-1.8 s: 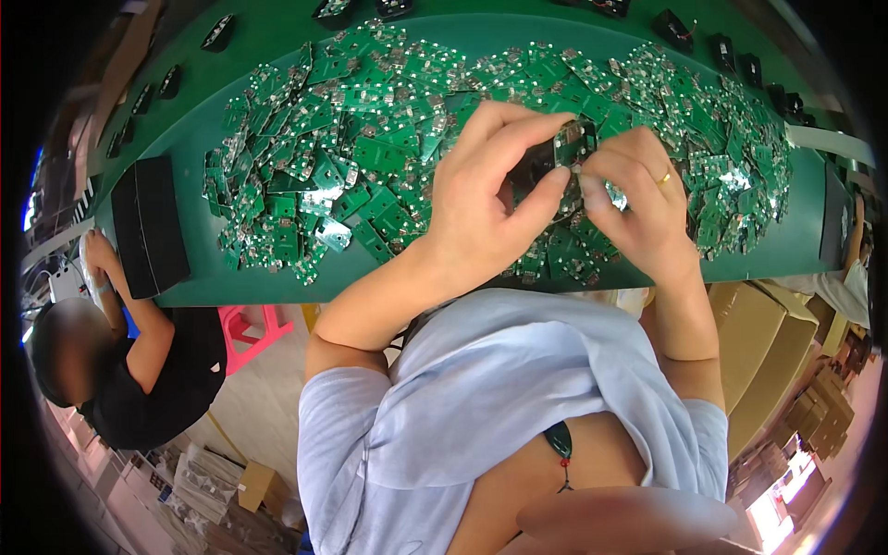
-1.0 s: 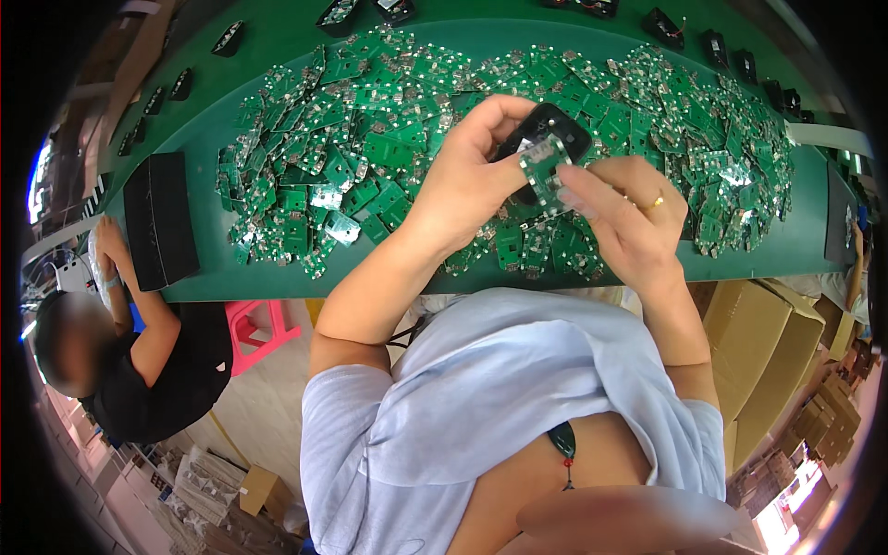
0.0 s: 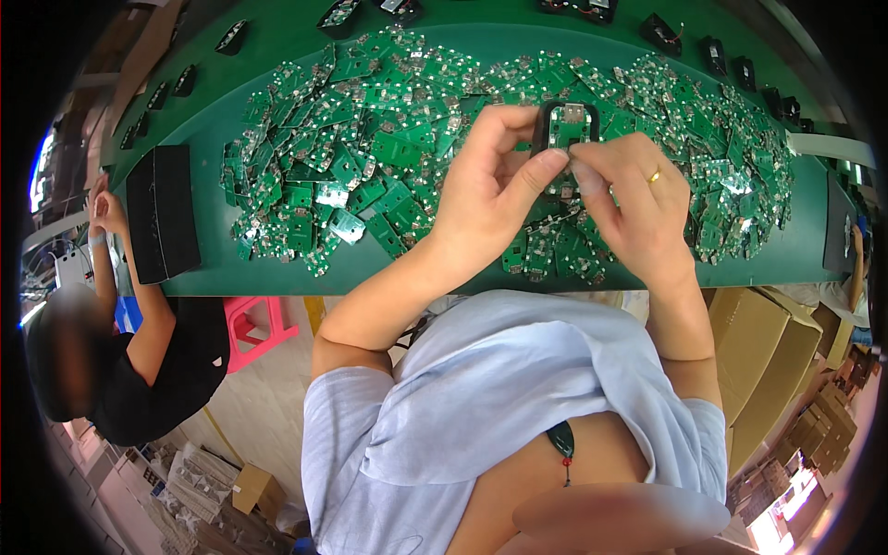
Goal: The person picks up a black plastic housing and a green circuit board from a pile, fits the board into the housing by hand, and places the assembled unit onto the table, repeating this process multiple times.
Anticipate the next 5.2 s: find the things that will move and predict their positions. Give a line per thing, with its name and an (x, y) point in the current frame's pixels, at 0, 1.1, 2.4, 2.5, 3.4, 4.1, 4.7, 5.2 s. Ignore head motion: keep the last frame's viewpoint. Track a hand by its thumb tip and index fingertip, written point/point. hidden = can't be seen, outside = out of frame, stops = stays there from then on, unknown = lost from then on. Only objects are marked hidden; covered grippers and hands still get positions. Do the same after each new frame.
black plastic housing: (563, 142) outside outside stops
green circuit board: (569, 136) outside outside stops
black plastic housing: (400, 7) (394, 11) (348, 25) (359, 29) (631, 120) (480, 146) (534, 101) (563, 124)
green circuit board: hidden hidden hidden hidden hidden hidden (620, 63) (595, 113)
left hand: (562, 155)/(546, 117) outside (348, 7)/outside (363, 12)/(372, 0) (632, 116)/(625, 109) (474, 136)/(480, 133) (524, 97)/(525, 98) (552, 114)/(556, 107)
right hand: (582, 170)/(585, 149) outside/(510, 3) outside outside (742, 106)/(750, 63) (611, 86)/(617, 70) (629, 83)/(633, 68) (626, 137)/(645, 102)

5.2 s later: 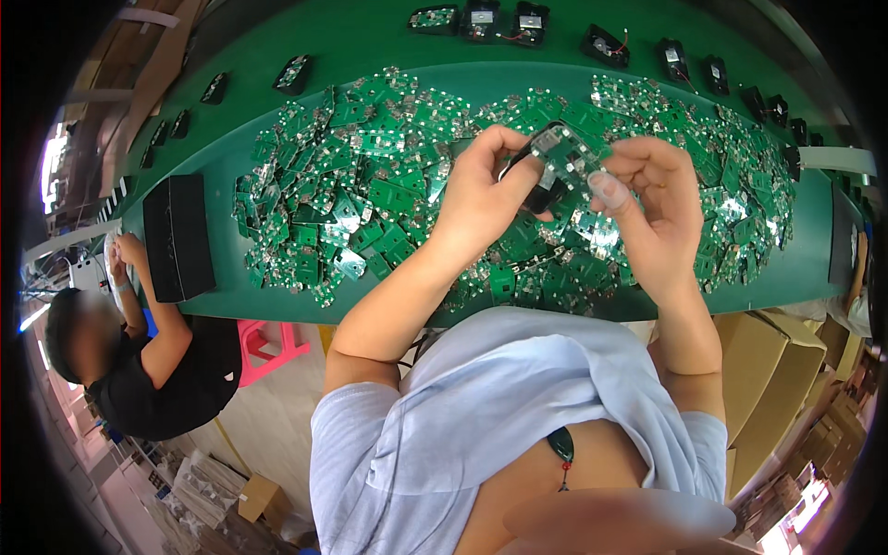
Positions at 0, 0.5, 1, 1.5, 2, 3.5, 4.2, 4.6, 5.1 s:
black plastic housing: (542, 169) (541, 178) (552, 163) (558, 189) (559, 187) (546, 197) (554, 192) (534, 175) outside
green circuit board: (570, 160) (572, 172) (577, 179) (577, 209) (576, 191) (546, 223) (563, 186) (536, 167) outside
black plastic housing: (481, 21) (481, 21) (481, 21) (481, 21) (481, 21) (481, 21) (481, 21) (481, 21) (456, 21)
left hand: (535, 158)/(539, 149) (570, 176)/(561, 148) (563, 185)/(572, 168) (570, 202)/(570, 172) (565, 198)/(562, 157) (549, 202)/(555, 165) (552, 201)/(540, 162) (532, 173)/(519, 145) outside
right hand: (601, 183)/(621, 144) (587, 185)/(595, 157) (595, 195)/(600, 186) (595, 216)/(605, 205) (593, 214)/(600, 208) (566, 240)/(571, 203) (582, 208)/(578, 199) (561, 191)/(546, 180) outside

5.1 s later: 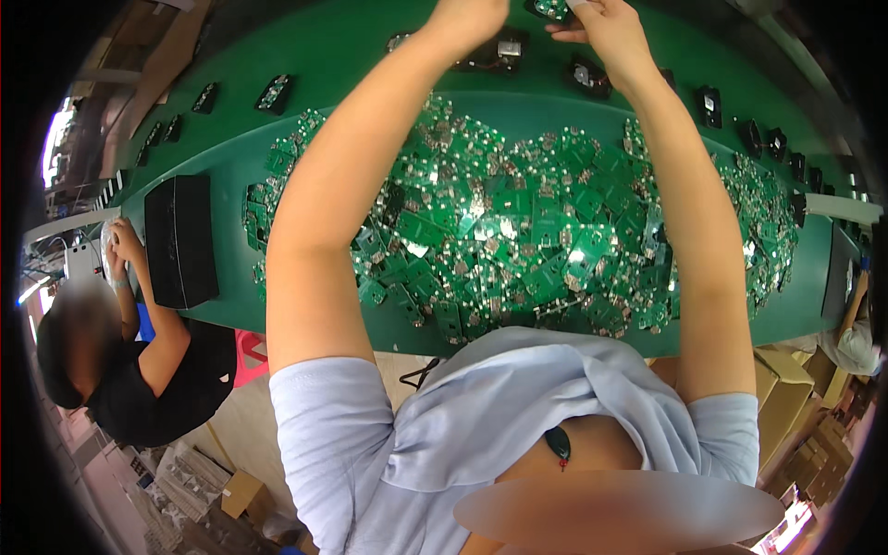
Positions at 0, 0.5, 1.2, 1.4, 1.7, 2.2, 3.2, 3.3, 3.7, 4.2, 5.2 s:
black plastic housing: (552, 7) (546, 13) (534, 24) (534, 24) (534, 24) (534, 24) hidden hidden hidden hidden hidden
green circuit board: (552, 6) (546, 10) (534, 20) (534, 20) (534, 20) (534, 20) hidden hidden hidden hidden hidden
black plastic housing: (477, 54) (468, 38) (431, 138) (461, 161) (503, 176) (544, 220) (551, 254) (552, 257) (565, 249) (560, 255) (579, 236)
green circuit board: hidden hidden hidden hidden (576, 183) (579, 195) (586, 248) (587, 273) (585, 250) (581, 249) (591, 227)
left hand: outside (460, 19)/(454, 10) (412, 126)/(414, 115) (448, 152)/(449, 144) (492, 164)/(494, 156) (542, 189)/(537, 170) (579, 226)/(574, 215) (586, 233)/(580, 222) (573, 237)/(574, 202) (569, 240)/(575, 202) (571, 230)/(574, 180)
right hand: outside (527, 46)/(533, 9) (552, 151)/(549, 132) (573, 147)/(574, 136) (610, 197)/(629, 156) (605, 202)/(625, 170) (601, 237)/(608, 226) (597, 242)/(601, 227) (607, 250)/(618, 244) (603, 253)/(613, 251) (613, 243)/(642, 202)

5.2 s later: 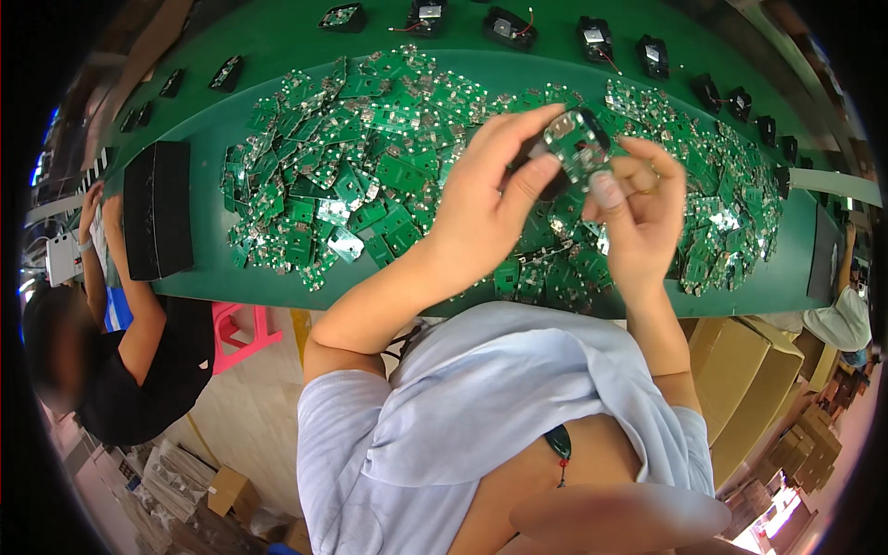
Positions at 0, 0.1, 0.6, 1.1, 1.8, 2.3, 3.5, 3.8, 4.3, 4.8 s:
black plastic housing: (566, 144) (541, 145) (553, 170) (564, 171) (561, 145) outside outside stops
green circuit board: (577, 148) (586, 155) (554, 205) (573, 164) (566, 139) outside outside outside outside hidden
black plastic housing: (427, 15) (427, 15) (427, 15) (427, 15) (427, 15) (427, 15) (423, 98) (379, 106) (507, 171) (533, 143)
green circuit board: hidden hidden hidden hidden hidden hidden hidden hidden (547, 139) (632, 127)
left hand: (556, 160)/(556, 111) (536, 147)/(545, 110) (546, 180)/(549, 139) (564, 184)/(545, 138) (559, 152)/(542, 117) outside (421, 95)/(421, 85) (373, 107)/(372, 101) (498, 177)/(501, 149) (517, 133)/(517, 127)
right hand: (599, 177)/(625, 139) (621, 180)/(644, 146) (577, 223)/(565, 204) (592, 180)/(590, 169) (573, 167)/(579, 141) outside (530, 92)/(530, 80) (460, 115)/(458, 85) (542, 141)/(536, 124) (654, 151)/(655, 129)

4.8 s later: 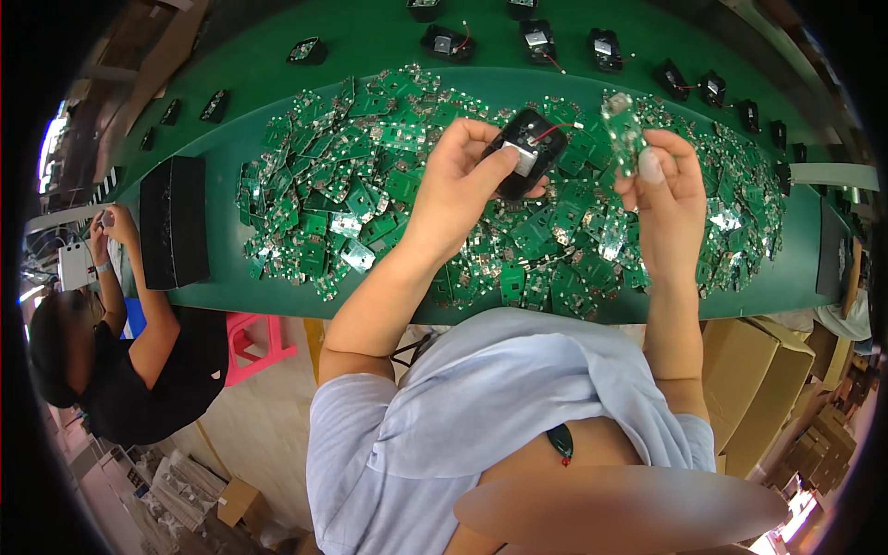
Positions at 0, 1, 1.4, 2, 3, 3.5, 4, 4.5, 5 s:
black plastic housing: (523, 153) (571, 183) (574, 175) (578, 188) (556, 185) stops
green circuit board: (623, 132) (581, 178) (595, 183) (585, 201) (577, 186) (577, 184) (574, 180) (582, 204) (576, 203)
left hand: (513, 145)/(513, 139) (575, 182)/(560, 160) (578, 191)/(588, 173) (576, 187)/(577, 155) (568, 181)/(579, 148) (574, 185)/(575, 151) (565, 182)/(560, 146) (557, 165)/(564, 144) (557, 176)/(555, 156)
right hand: (645, 153)/(646, 132) (589, 193)/(603, 159) (610, 193)/(613, 181) (609, 214)/(617, 206) (605, 213)/(603, 192) (602, 214)/(598, 193) (585, 206)/(590, 185) (608, 216)/(631, 175) (590, 209)/(590, 203)

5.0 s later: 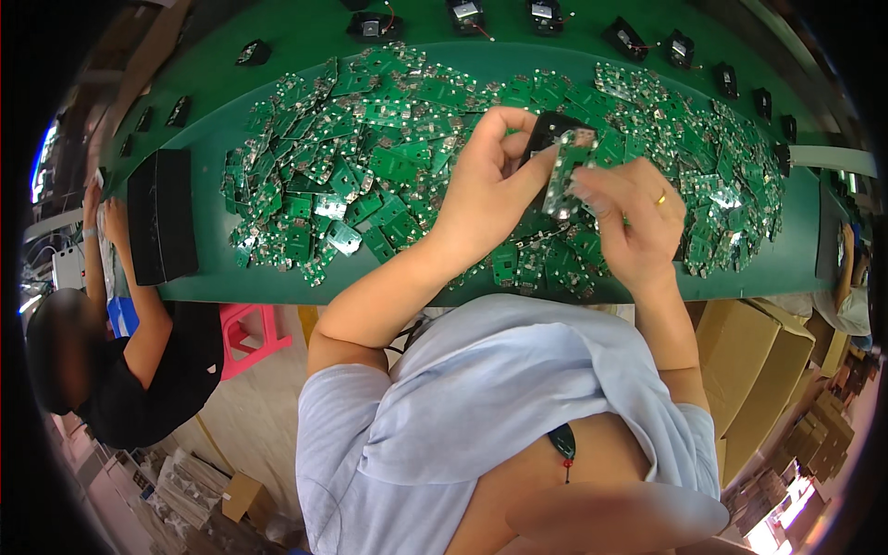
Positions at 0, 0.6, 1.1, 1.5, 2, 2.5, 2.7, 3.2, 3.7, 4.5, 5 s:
black plastic housing: (554, 150) (555, 145) (562, 156) (558, 137) (552, 43) outside outside outside stops
green circuit board: (570, 173) (584, 153) (569, 150) (563, 132) (553, 39) outside outside outside stops
black plastic housing: (375, 28) (375, 28) (375, 28) (375, 28) (375, 28) (356, 39) (363, 35) (441, 53) (384, 99) (549, 159) (545, 161)
left hand: (549, 147)/(547, 127) (559, 160)/(533, 133) (580, 175)/(538, 137) (562, 150)/(538, 121) (546, 43)/(539, 23) (347, 30)/(336, 25) (352, 30)/(341, 29) (419, 57)/(413, 38) (372, 102)/(373, 91) (529, 158)/(533, 139) (539, 152)/(537, 136)
right hand: (585, 181)/(585, 173) (593, 167)/(595, 159) (590, 175)/(586, 163) (568, 166)/(579, 139) (554, 66)/(559, 30) outside outside (503, 67)/(495, 43) (465, 99)/(419, 94) (581, 157)/(576, 133) (608, 154)/(631, 118)

